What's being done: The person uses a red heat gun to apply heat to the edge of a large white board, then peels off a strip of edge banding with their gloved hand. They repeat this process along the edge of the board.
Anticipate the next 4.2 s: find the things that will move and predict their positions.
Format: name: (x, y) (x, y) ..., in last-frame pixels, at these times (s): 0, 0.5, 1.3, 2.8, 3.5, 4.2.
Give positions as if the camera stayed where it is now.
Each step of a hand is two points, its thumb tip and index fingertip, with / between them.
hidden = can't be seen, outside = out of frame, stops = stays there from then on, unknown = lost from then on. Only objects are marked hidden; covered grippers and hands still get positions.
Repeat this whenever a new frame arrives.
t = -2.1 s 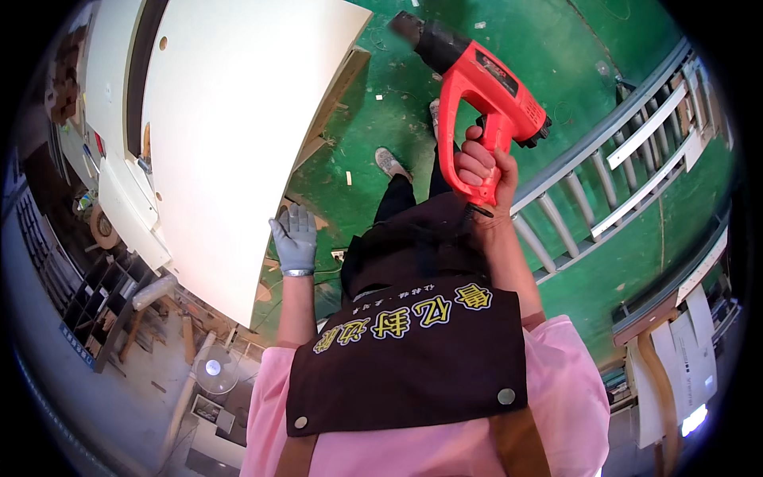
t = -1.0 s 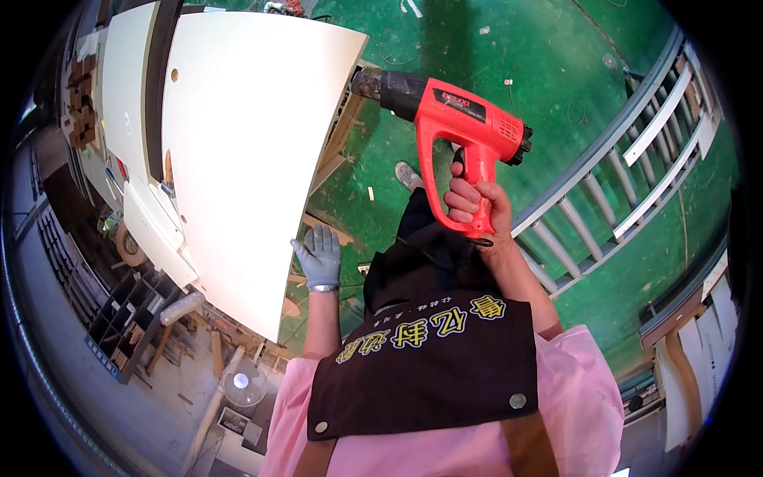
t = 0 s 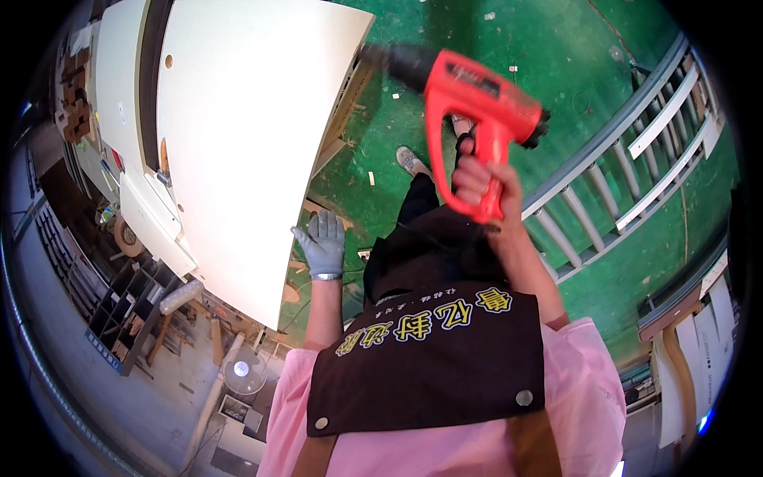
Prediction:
red heat gun: (470, 89) (490, 70) (486, 77) (473, 99) stops
left hand: (290, 229)/(315, 214) (290, 228)/(315, 212) (290, 229)/(316, 211) (300, 168)/(332, 153) (305, 160)/(339, 146) (315, 122)/(351, 109)
right hand: (493, 163)/(470, 146) (504, 149)/(480, 130) (506, 155)/(482, 137) (506, 171)/(478, 153) (506, 172)/(476, 156) (508, 169)/(479, 150)

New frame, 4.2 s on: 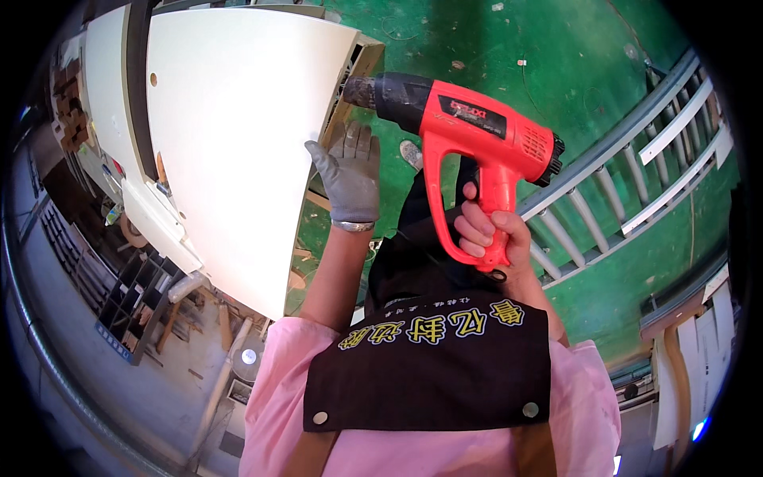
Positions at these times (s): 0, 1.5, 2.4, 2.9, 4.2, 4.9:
red heat gun: (470, 125) (488, 107) (497, 98) (479, 107) (470, 115) (476, 110)
left hand: (306, 145)/(345, 124) (339, 121)/(346, 99) (328, 133)/(340, 112) (330, 134)/(342, 114) (335, 144)/(346, 127) (337, 146)/(347, 130)
right hand: (504, 208)/(475, 185) (505, 199)/(475, 166) (506, 196)/(477, 163) (497, 197)/(469, 164) (493, 207)/(462, 172) (495, 202)/(466, 166)

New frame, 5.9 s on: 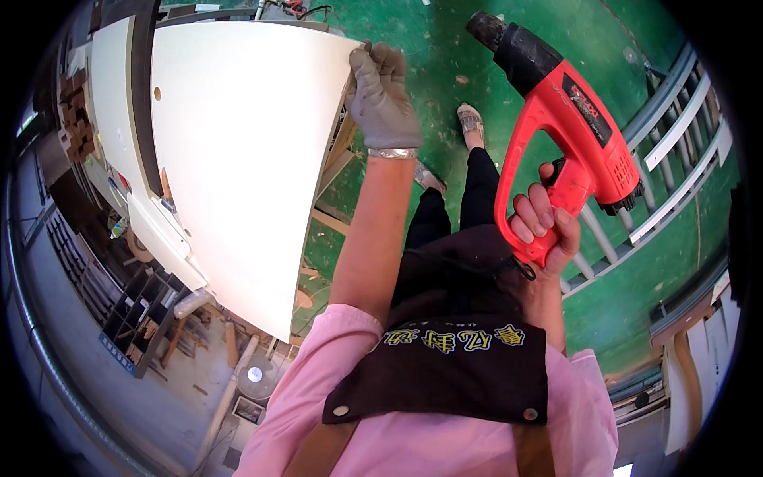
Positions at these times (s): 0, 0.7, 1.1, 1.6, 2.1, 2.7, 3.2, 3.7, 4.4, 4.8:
red heat gun: (572, 119) (568, 119) (507, 123) (501, 114) (483, 130) (489, 136) (474, 152) (505, 108) (496, 116) (496, 118)
left hand: (355, 58)/(365, 46) (345, 61)/(369, 54) (337, 141)/(351, 122) (330, 176)/(341, 158) (328, 182)/(336, 163) (330, 186)/(337, 168) (333, 186)/(340, 167) (333, 186)/(340, 167) (341, 176)/(355, 168) (343, 169)/(355, 155)
right hand: (563, 212)/(545, 164) (561, 222)/(540, 172) (516, 225)/(488, 184) (514, 220)/(484, 177) (509, 225)/(480, 182) (508, 237)/(478, 195) (498, 244)/(470, 203) (509, 222)/(482, 180) stops

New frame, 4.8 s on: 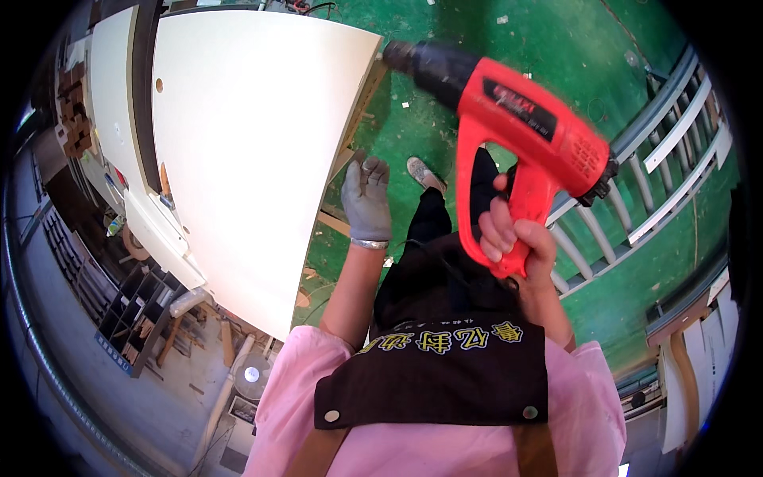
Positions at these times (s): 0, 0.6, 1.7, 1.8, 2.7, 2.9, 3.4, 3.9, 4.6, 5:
red heat gun: (514, 118) (574, 110) (528, 126) (528, 124) (525, 121) (525, 122) (520, 126) (588, 115) (595, 122) (534, 135)
left hand: (351, 165)/(363, 151) (370, 45)/(386, 38) (362, 110)/(366, 97) (357, 120)/(360, 105) (352, 139)/(352, 124) (353, 140)/(353, 125) (361, 129)/(364, 113) (371, 41)/(387, 31) (381, 43)/(386, 34) (369, 142)/(398, 168)
right hand: (525, 225)/(497, 179) (563, 211)/(544, 159) (537, 230)/(508, 184) (536, 226)/(507, 181) (538, 224)/(507, 176) (537, 225)/(506, 176) (542, 229)/(511, 180) (574, 220)/(556, 164) (581, 223)/(565, 168) (544, 243)/(516, 191)

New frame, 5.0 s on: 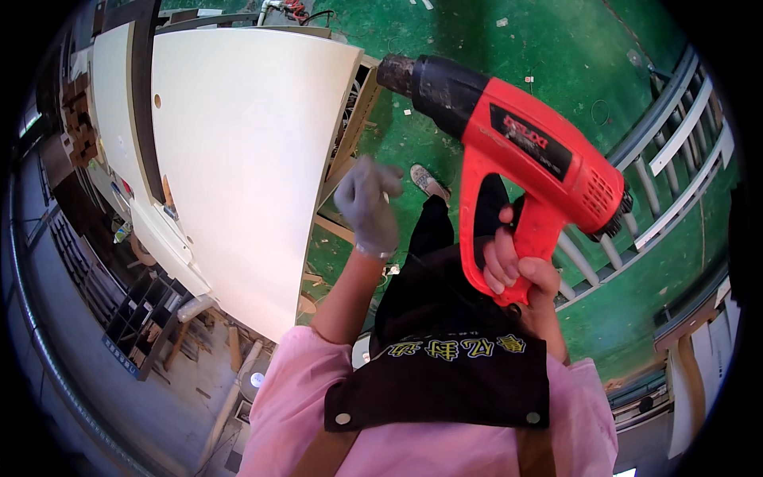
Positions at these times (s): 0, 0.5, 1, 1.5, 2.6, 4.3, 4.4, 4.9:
red heat gun: (522, 148) (505, 143) (591, 132) (593, 135) (590, 137) (572, 165) (568, 165) (530, 220)
cream edge banding strip: hidden hidden (358, 58) (360, 58) (360, 57) (371, 117) (371, 119) (378, 141)
left hand: (356, 160)/(386, 185) (320, 215)/(334, 199) (356, 55)/(374, 50) (365, 65)/(375, 54) (360, 64)/(370, 57) (400, 133)/(396, 145) (402, 134)/(396, 146) (398, 166)/(386, 164)
right hand: (532, 263)/(505, 208) (522, 254)/(495, 202) (568, 251)/(552, 186) (572, 250)/(556, 190) (566, 255)/(551, 192) (543, 276)/(531, 214) (540, 276)/(529, 214) (507, 305)/(500, 258)

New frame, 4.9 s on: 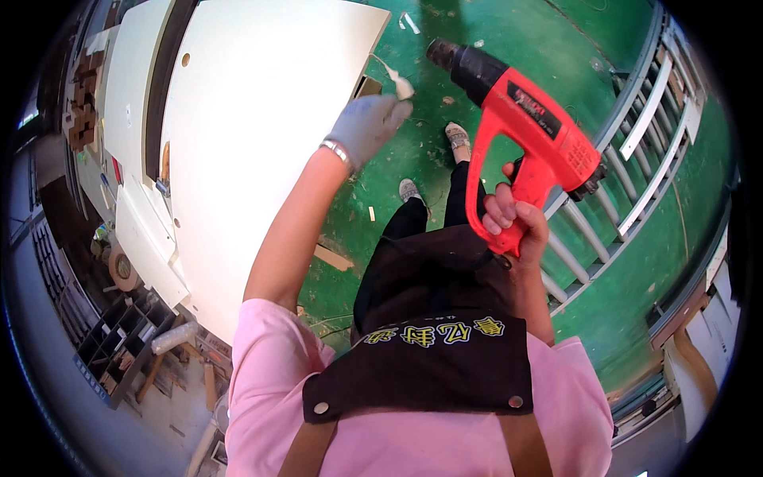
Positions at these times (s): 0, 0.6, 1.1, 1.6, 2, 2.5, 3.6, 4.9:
red heat gun: (525, 118) (458, 145) (470, 104) (442, 156) (405, 224) (401, 217) (460, 121) (453, 137)
left hand: (406, 109)/(393, 116) (298, 276)/(264, 264) (295, 280)/(260, 264) (293, 290)/(254, 279) (292, 293)/(254, 282) (290, 303)/(253, 299) (349, 309)/(321, 303) unknown
right hand: (525, 205)/(507, 166) (479, 221)/(458, 195) (488, 174)/(464, 150) (463, 219)/(441, 195) (430, 276)/(409, 256) (428, 264)/(407, 247) (487, 178)/(462, 159) (481, 191)/(453, 174)

